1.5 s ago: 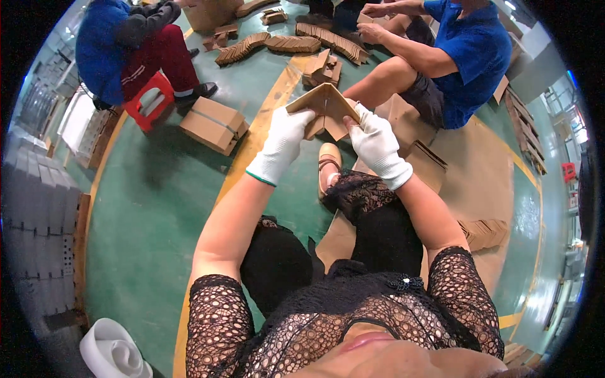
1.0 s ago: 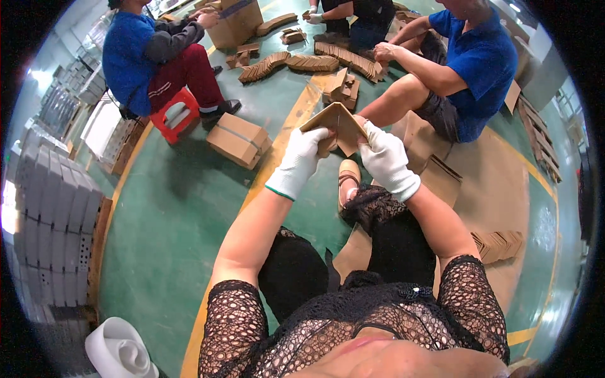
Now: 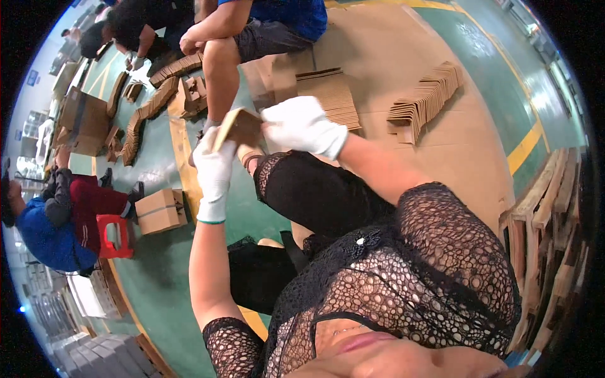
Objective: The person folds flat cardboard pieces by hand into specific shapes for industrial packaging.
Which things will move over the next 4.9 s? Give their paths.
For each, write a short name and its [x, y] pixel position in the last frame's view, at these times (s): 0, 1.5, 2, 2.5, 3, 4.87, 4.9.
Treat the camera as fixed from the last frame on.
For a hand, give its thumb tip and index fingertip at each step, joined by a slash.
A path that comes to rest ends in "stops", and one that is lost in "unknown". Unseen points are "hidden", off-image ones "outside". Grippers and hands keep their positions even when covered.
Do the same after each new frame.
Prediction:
brown cardboard corner piece: [238, 129] [398, 125] [399, 129] [399, 129] [399, 129] hidden hidden
brown cardboard corner piece: hidden hidden hidden hidden [328, 141] [175, 166] [177, 165]
left hand: [230, 142]/[225, 126] [242, 161]/[240, 151] [240, 170]/[239, 159] [238, 165]/[236, 154] [243, 164]/[244, 153] [180, 165]/[180, 159] [180, 167]/[180, 161]
right hand: [266, 127]/[272, 123] [406, 123]/[410, 106] [406, 116]/[405, 103] [361, 151]/[348, 127] [358, 140]/[353, 129] [200, 154]/[202, 145] [203, 155]/[208, 145]

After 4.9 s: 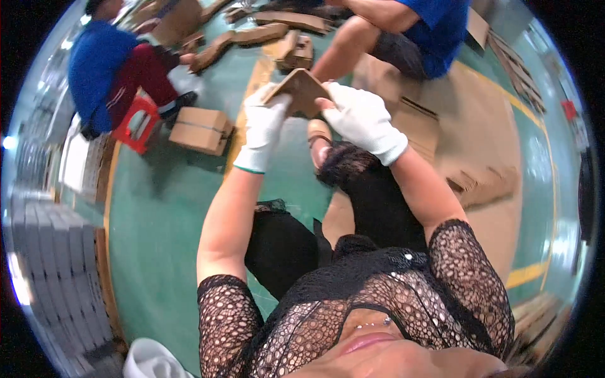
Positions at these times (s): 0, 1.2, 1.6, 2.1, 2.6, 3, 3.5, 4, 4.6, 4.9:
brown cardboard corner piece: [300, 92] [455, 192] [456, 193] [456, 193] [456, 193] hidden hidden hidden hidden hidden
brown cardboard corner piece: hidden hidden hidden [403, 159] [409, 158] [345, 113] [332, 108] [323, 96] [326, 89] [321, 94]
left hand: [286, 96]/[288, 93] [316, 119]/[313, 110] [317, 125]/[316, 115] [319, 132]/[316, 124] [330, 134]/[330, 131] [312, 117]/[321, 103] [303, 119]/[318, 106] [306, 105]/[307, 100] [307, 101]/[307, 93] [308, 104]/[309, 101]
right hand: [324, 102]/[329, 97] [453, 204]/[452, 212] [453, 205]/[453, 213] [412, 182]/[412, 164] [427, 168]/[428, 155] [385, 110]/[375, 99] [365, 105]/[357, 96] [342, 106]/[335, 91] [350, 98]/[341, 84] [339, 103]/[332, 90]

